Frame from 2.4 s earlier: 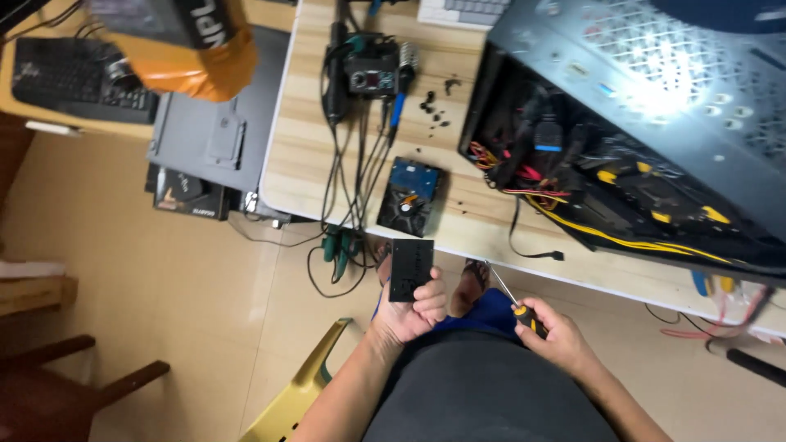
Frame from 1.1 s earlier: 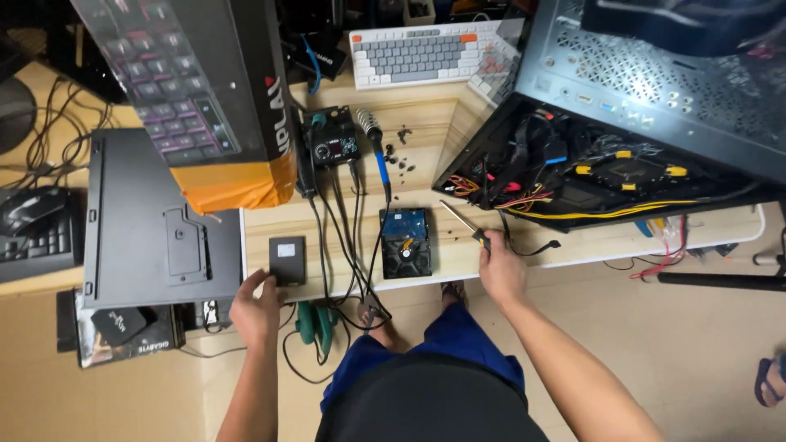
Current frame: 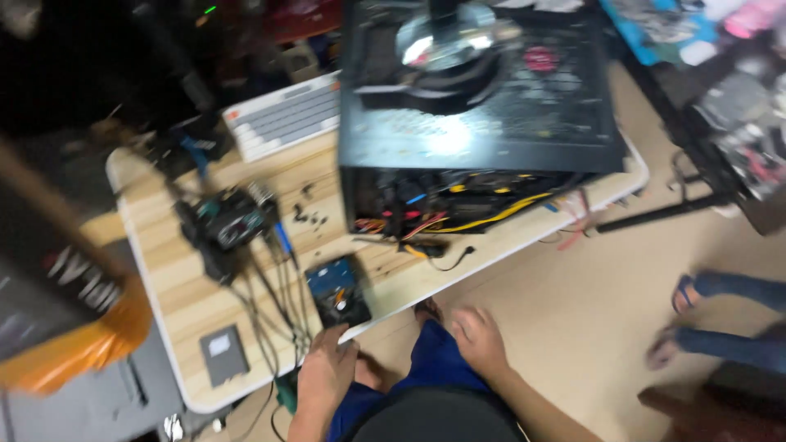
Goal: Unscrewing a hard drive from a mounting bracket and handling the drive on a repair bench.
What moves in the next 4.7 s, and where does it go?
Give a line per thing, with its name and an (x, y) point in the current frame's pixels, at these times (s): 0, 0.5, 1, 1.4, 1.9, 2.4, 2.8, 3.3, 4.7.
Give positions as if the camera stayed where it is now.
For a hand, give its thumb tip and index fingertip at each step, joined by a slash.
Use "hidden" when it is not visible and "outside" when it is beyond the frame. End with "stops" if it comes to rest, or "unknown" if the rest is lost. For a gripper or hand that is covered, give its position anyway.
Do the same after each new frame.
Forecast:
hard drive with blue circuit board: (338, 293) (338, 293) (338, 293) (338, 293) (338, 293) (351, 287) (369, 321) (365, 373) (397, 362)
yellow-handled paintbrush: hidden hidden hidden hidden (541, 304) (517, 322) (464, 328) (437, 338) (425, 397)
left hand: (353, 343)/(349, 328) (363, 347)/(360, 340) (377, 348)/(375, 341) (359, 320)/(337, 311) (365, 285)/(298, 297) (358, 283)/(325, 290) (368, 320)/(362, 316) (295, 390)/(364, 329) (339, 373)/(398, 322)
right hand: (456, 320)/(454, 309) (527, 276)/(523, 271) (505, 196)/(505, 182) (496, 191)/(494, 204) (546, 317)/(544, 327) (536, 340)/(524, 332) (467, 331)/(461, 332) (425, 349)/(434, 353) (427, 409)/(411, 408)

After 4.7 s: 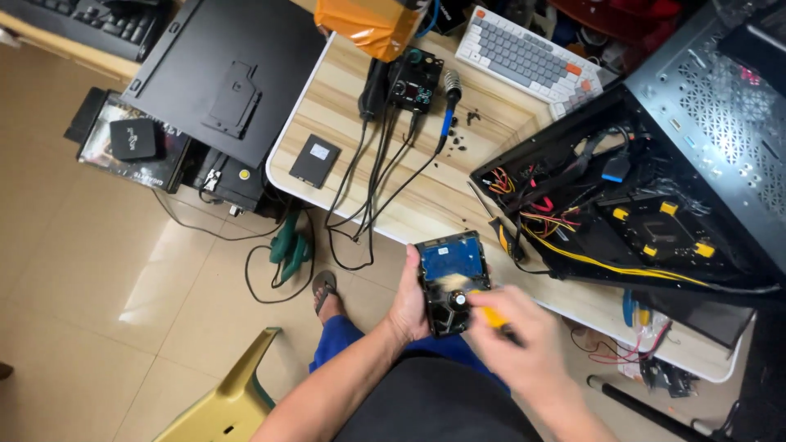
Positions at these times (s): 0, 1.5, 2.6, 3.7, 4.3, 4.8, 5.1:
yellow-handled paintbrush: (486, 313) (486, 329) (505, 324) (519, 325) (507, 332) (501, 344) (490, 337)
left hand: (409, 246)/(481, 258) (402, 249)/(475, 258) (413, 254)/(483, 263) (398, 248)/(473, 257) (398, 248)/(470, 249) stops
right hand: (477, 323)/(468, 309) (467, 331)/(464, 319) (506, 325)/(495, 319) (507, 322)/(502, 308) (500, 336)/(489, 330) (499, 338)/(491, 329) (487, 343)/(481, 331)

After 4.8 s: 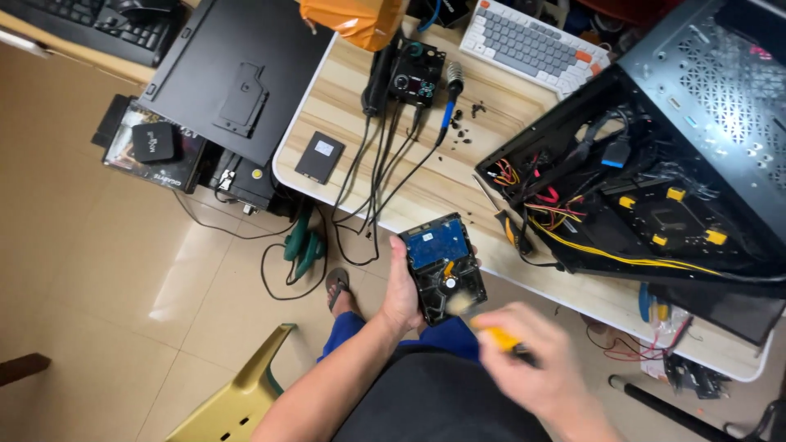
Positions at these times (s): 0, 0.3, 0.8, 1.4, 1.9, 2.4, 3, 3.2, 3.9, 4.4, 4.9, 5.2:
hard drive with blue circuit board: (443, 269) (446, 268) (442, 266) (438, 265) (433, 263) (436, 266) (425, 254) (429, 253) (425, 250) (431, 254) (436, 255) (440, 257)
yellow-handled paintbrush: (496, 334) (485, 327) (507, 319) (487, 334) (503, 331) (484, 309) (458, 332) (450, 332) (491, 306) (478, 329) (506, 310) (502, 316)
left hand: (391, 239)/(465, 239) (392, 237)/(466, 237) (386, 236)/(462, 240) (383, 236)/(458, 234) (377, 239)/(453, 233) (382, 241)/(454, 232) (365, 233)/(443, 225) (370, 233)/(444, 220) (371, 238)/(424, 229) (369, 232)/(444, 218) (371, 229)/(453, 220) (381, 233)/(459, 224)
right hand: (494, 328)/(485, 319) (482, 333)/(476, 320) (500, 327)/(495, 315) (471, 329)/(469, 317) (485, 334)/(475, 334) (472, 314)/(464, 312) (455, 331)/(447, 313) (447, 329)/(442, 318) (475, 308)/(471, 295) (470, 326)/(458, 314) (498, 317)/(488, 308) (498, 318)/(494, 310)

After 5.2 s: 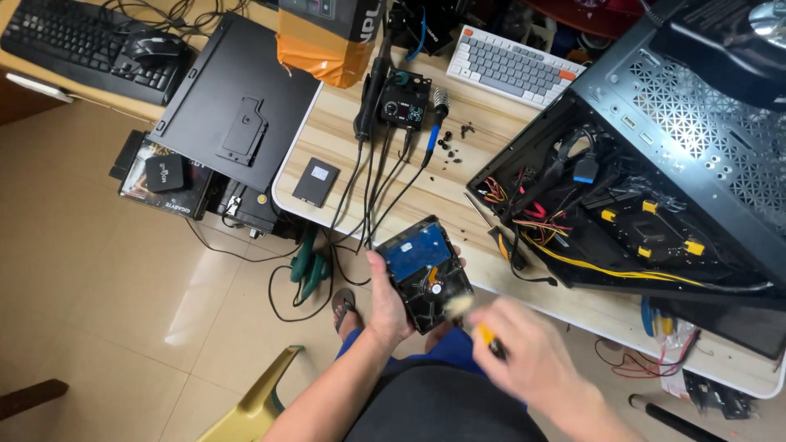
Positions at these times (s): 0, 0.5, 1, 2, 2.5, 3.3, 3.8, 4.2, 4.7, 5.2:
hard drive with blue circuit board: (425, 274) (441, 284) (432, 285) (446, 294) (438, 284) (444, 294) (431, 284) (431, 283) (434, 292) (433, 299)
yellow-handled paintbrush: (483, 330) (486, 307) (477, 323) (515, 302) (455, 335) (465, 351) (453, 341) (477, 344) (506, 313) (561, 294)
left hand: (366, 252)/(444, 241) (396, 253)/(461, 261) (381, 250)/(449, 257) (388, 253)/(469, 266) (384, 255)/(454, 263) (384, 253)/(472, 257) (370, 249)/(457, 250) (375, 256)/(454, 251) (377, 256)/(448, 267) (380, 262)/(463, 270)
right hand: (480, 333)/(475, 325) (484, 313)/(476, 309) (480, 322)/(475, 304) (499, 301)/(487, 285) (456, 331)/(440, 320) (450, 348)/(445, 344) (445, 344)/(439, 338) (465, 342)/(452, 329) (492, 301)/(488, 302) (538, 285)/(524, 282)

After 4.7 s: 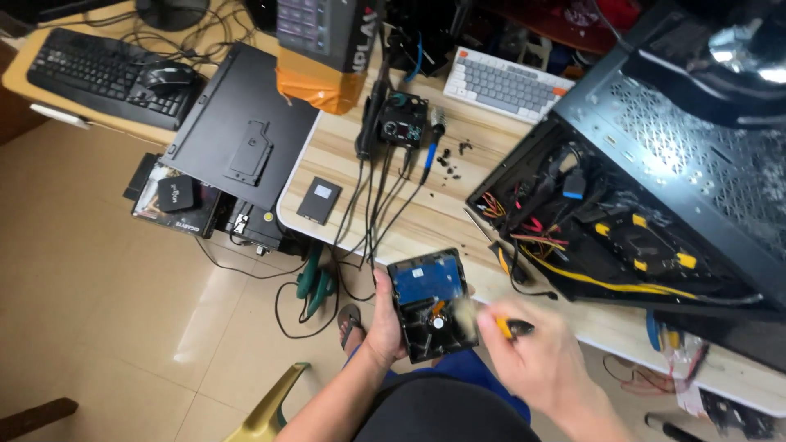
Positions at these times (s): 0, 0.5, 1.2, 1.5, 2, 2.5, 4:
hard drive with blue circuit board: (432, 304) (430, 312) (442, 325) (442, 326) (435, 314) (434, 299) (432, 302)
yellow-handled paintbrush: (499, 324) (551, 305) (538, 282) (558, 298) (527, 367) (483, 333) (485, 341)
left hand: (376, 269)/(446, 280) (379, 275)/(460, 282) (406, 308)/(454, 300) (405, 303)/(444, 298) (386, 268)/(449, 285) (388, 261)/(450, 270) (377, 261)/(450, 268)
right hand: (486, 313)/(482, 313) (529, 297)/(515, 293) (523, 293)/(505, 293) (531, 294)/(519, 289) (519, 370)/(501, 358) (477, 342)/(471, 328) (485, 338)/(476, 319)

